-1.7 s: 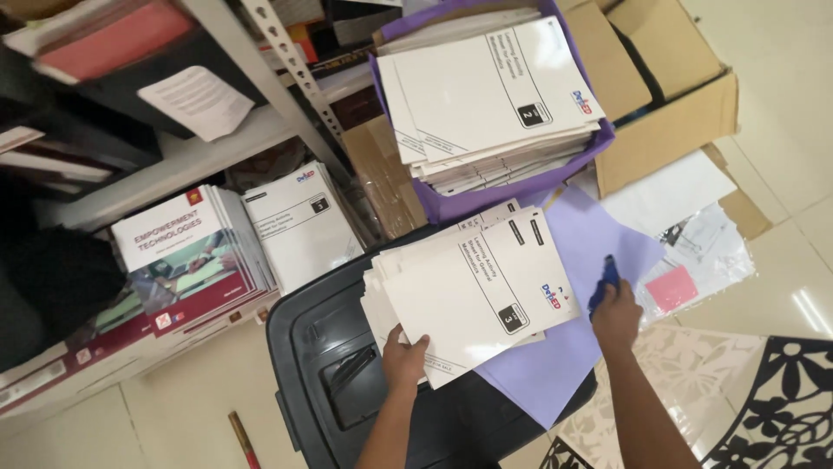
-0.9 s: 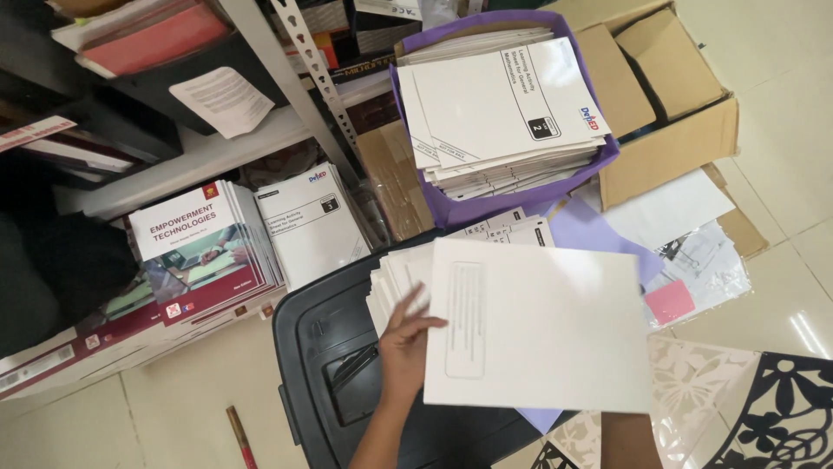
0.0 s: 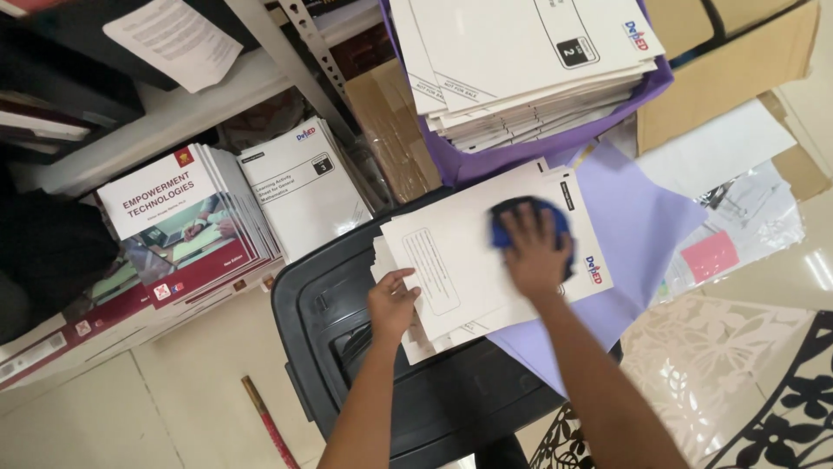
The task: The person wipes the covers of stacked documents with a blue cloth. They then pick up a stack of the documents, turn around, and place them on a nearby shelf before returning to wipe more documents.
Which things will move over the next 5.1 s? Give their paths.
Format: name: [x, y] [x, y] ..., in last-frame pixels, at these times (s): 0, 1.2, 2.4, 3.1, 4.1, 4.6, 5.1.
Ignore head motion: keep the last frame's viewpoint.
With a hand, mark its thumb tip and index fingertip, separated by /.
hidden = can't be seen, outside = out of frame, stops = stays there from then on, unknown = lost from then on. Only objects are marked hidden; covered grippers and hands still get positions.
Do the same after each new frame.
blue and black cloth: [528, 232] [504, 242] [485, 246] [597, 208] [422, 280] [596, 210] [506, 225]
white DepEd activity booklet: [471, 254] [249, 298] [323, 351] stops
white DepEd activity booklet: [573, 261] [573, 261] [499, 253] [510, 252] [497, 264] [458, 271] [295, 291]
left hand: [420, 290]/[414, 272] [209, 391]/[211, 374] [435, 298]/[424, 295] [440, 302]/[433, 286] [431, 310]/[424, 305] [392, 315]/[382, 309] [226, 402]/[224, 391]
right hand: [507, 251]/[506, 213] [479, 274]/[482, 238] [479, 278]/[478, 242] [587, 220]/[601, 196] [423, 304]/[406, 277] [587, 224]/[607, 197] [491, 252]/[494, 219]

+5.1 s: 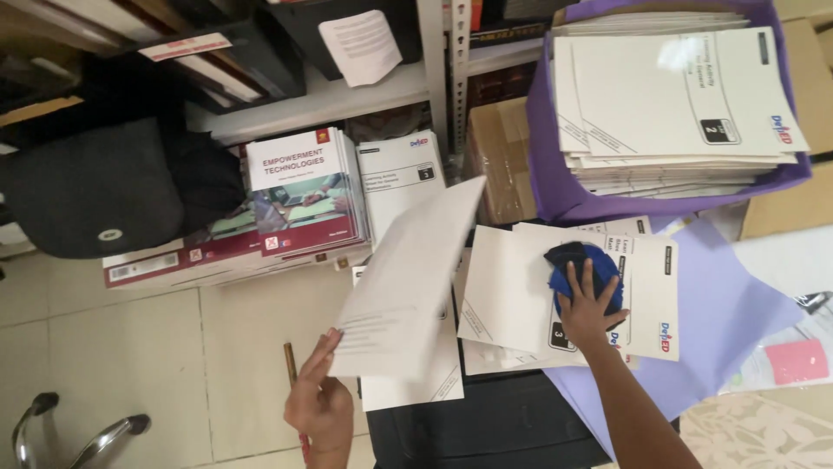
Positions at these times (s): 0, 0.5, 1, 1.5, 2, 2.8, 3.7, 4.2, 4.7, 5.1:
blue and black cloth: [582, 274] [601, 269] [600, 270] [600, 273] [586, 276] [583, 271] [619, 262] [669, 255] [694, 313] [602, 316]
white DepEd activity booklet: [407, 280] [397, 330] [385, 300] [364, 317] [385, 326] [419, 341] stops
white DepEd activity booklet: [549, 293] [549, 293] [549, 293] [549, 293] [549, 293] [565, 293] [556, 301] [559, 303] [569, 338] [558, 330]
left hand: [324, 363]/[331, 352] [371, 403]/[389, 389] [318, 292]/[315, 276] [330, 394]/[325, 381] [397, 395]/[403, 394] [501, 311]/[475, 302] [488, 327]/[475, 319] [472, 325]/[462, 312] [472, 335]/[490, 311] [478, 326]/[483, 305]
right hand: [560, 296]/[570, 265] [580, 292]/[588, 260] [577, 293]/[589, 260] [575, 295]/[589, 262] [562, 295]/[576, 260] [561, 297]/[570, 261] [599, 277]/[625, 241] [649, 259]/[670, 236] [689, 318]/[691, 317] [577, 338]/[583, 302]

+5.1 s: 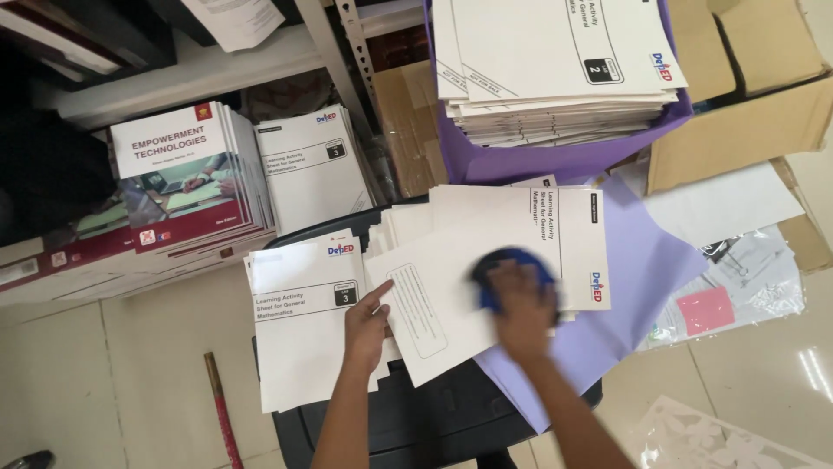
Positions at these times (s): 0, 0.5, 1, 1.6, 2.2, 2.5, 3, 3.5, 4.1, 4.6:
blue and black cloth: [513, 283] [435, 263] [453, 235] [378, 267] [512, 254] [512, 247] [465, 275] [487, 270] [546, 246] [437, 261]
white DepEd activity booklet: [462, 300] [452, 327] [243, 300] [314, 308] stops
white DepEd activity booklet: [521, 241] [521, 241] [518, 246] [512, 247] [520, 244] [478, 251] [501, 248] [500, 252] [480, 267] [505, 254]
left hand: [390, 305]/[395, 282] [375, 321]/[342, 281] [197, 390]/[207, 358] [337, 380]/[353, 361] [442, 274]/[404, 255] [406, 301]/[405, 294] [431, 273]/[408, 240] [447, 255]/[423, 228] [428, 298]/[416, 285] [422, 299]/[422, 303]
right hand: [492, 308]/[493, 269] [427, 289]/[417, 257] [451, 257]/[451, 221] [376, 295]/[368, 256] [504, 270]/[515, 261] [499, 266]/[511, 222] [496, 260]/[473, 273] [518, 256]/[496, 247] [514, 257]/[521, 223] [419, 282]/[409, 264]

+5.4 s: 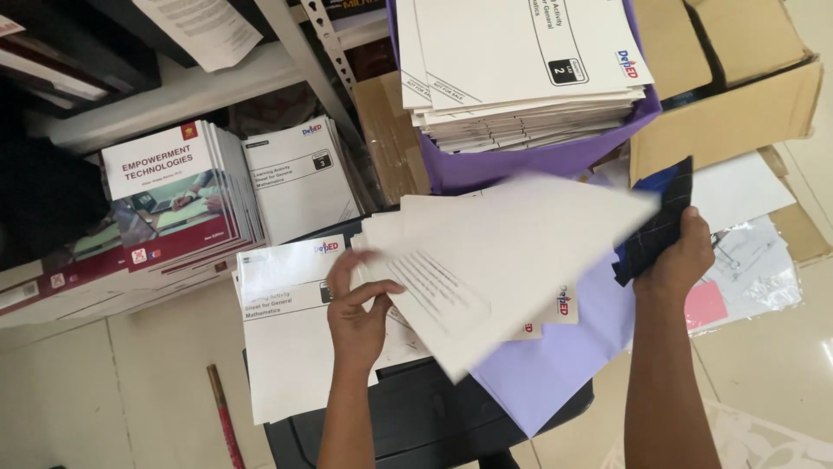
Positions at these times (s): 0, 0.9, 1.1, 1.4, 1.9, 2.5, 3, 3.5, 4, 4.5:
blue and black cloth: [657, 219] [431, 293] [503, 263] [559, 223] [537, 212] [419, 257] [420, 261] [544, 264] [463, 257] [417, 299]
white DepEd activity booklet: [501, 267] [459, 270] [456, 277] [458, 276] [463, 290] [220, 292] [309, 311] [306, 323] stops
white DepEd activity booklet: hidden hidden hidden hidden hidden [498, 259] [497, 260] [497, 260] [448, 264] [453, 265]
left hand: [390, 297]/[398, 283] [401, 322]/[367, 272] [403, 317]/[351, 281] [407, 316]/[386, 289] [403, 316]/[390, 291] [174, 395]/[171, 375] [327, 388]/[337, 370] [441, 274]/[386, 233] [406, 306]/[387, 296] [403, 325]/[400, 307]
right hand: [693, 212]/[679, 210] [401, 318]/[406, 281] [479, 282]/[484, 250] [556, 245]/[562, 219] [524, 221]/[514, 194] [404, 281]/[401, 254] [408, 285]/[404, 257] [561, 274]/[555, 278] [467, 286]/[475, 267] [393, 344]/[391, 295]

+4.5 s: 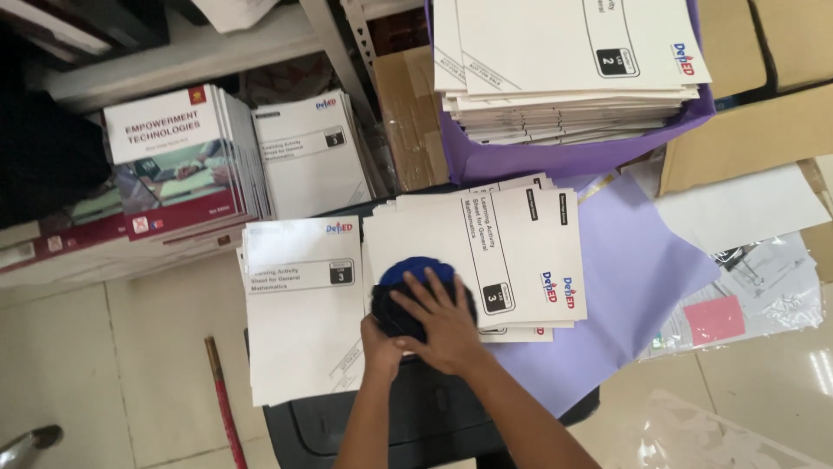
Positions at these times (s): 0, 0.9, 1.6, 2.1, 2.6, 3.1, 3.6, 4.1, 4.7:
blue and black cloth: [420, 298] [524, 218] [665, 223] [443, 306] [488, 285] [486, 280] [495, 249] [560, 229] [456, 243]
white DepEd activity booklet: [458, 264] [466, 265] [501, 351] [516, 290] [514, 284] [508, 281] [463, 281] [469, 278] [469, 273]
left hand: [404, 323]/[402, 304] [408, 308]/[398, 297] [380, 343]/[404, 335] [400, 317]/[408, 309] [450, 317]/[418, 288] [438, 309]/[421, 290] [397, 285]/[383, 284] [398, 280]/[393, 275] [398, 280]/[392, 271]
right hand: [395, 343]/[394, 292] [496, 233]/[494, 197] [710, 226]/[697, 203] [439, 327]/[427, 295] [518, 284]/[498, 272] [518, 281]/[499, 268] [496, 258]/[497, 250] [534, 253]/[546, 255] [421, 268]/[422, 233]

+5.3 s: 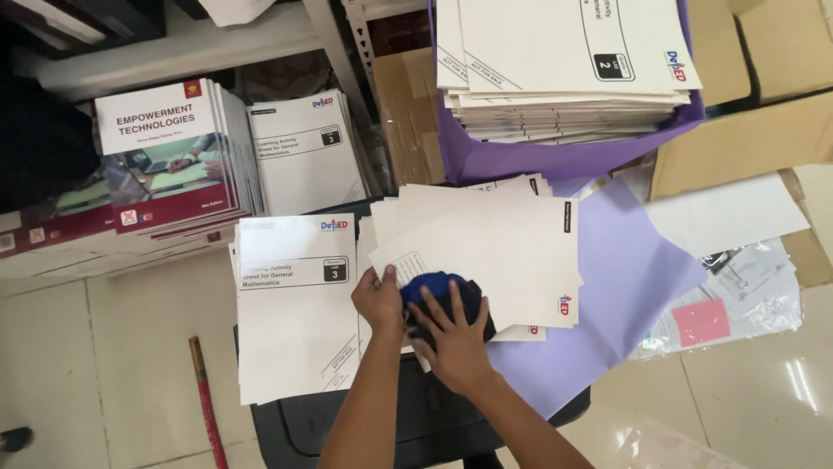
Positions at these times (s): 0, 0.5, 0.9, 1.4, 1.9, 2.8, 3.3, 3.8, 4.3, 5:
blue and black cloth: [442, 305] [576, 223] [491, 253] [484, 257] [509, 262] [430, 255] [611, 266] [694, 266] [424, 310] [403, 280]
white DepEd activity booklet: [462, 271] [414, 277] [252, 293] [298, 318] stops
white DepEd activity booklet: hidden [478, 266] [478, 266] [478, 266] [441, 254] [475, 262] [471, 268] [460, 269] [465, 269] [480, 275]
left hand: [391, 265]/[389, 264] [323, 300]/[321, 297] [278, 347]/[290, 331] [382, 269]/[359, 259] [383, 290]/[373, 289] [410, 301]/[409, 303] [409, 299]/[410, 293] [379, 299]/[398, 296] [391, 301]/[406, 272] [401, 291]/[381, 263]
right hand: [418, 344]/[414, 306] [570, 235]/[586, 206] [462, 274]/[468, 239] [463, 278]/[461, 246] [498, 270]/[518, 256] [427, 283]/[431, 239] [607, 265]/[632, 264] [722, 269]/[702, 248] [397, 354]/[399, 301] [398, 317]/[384, 284]

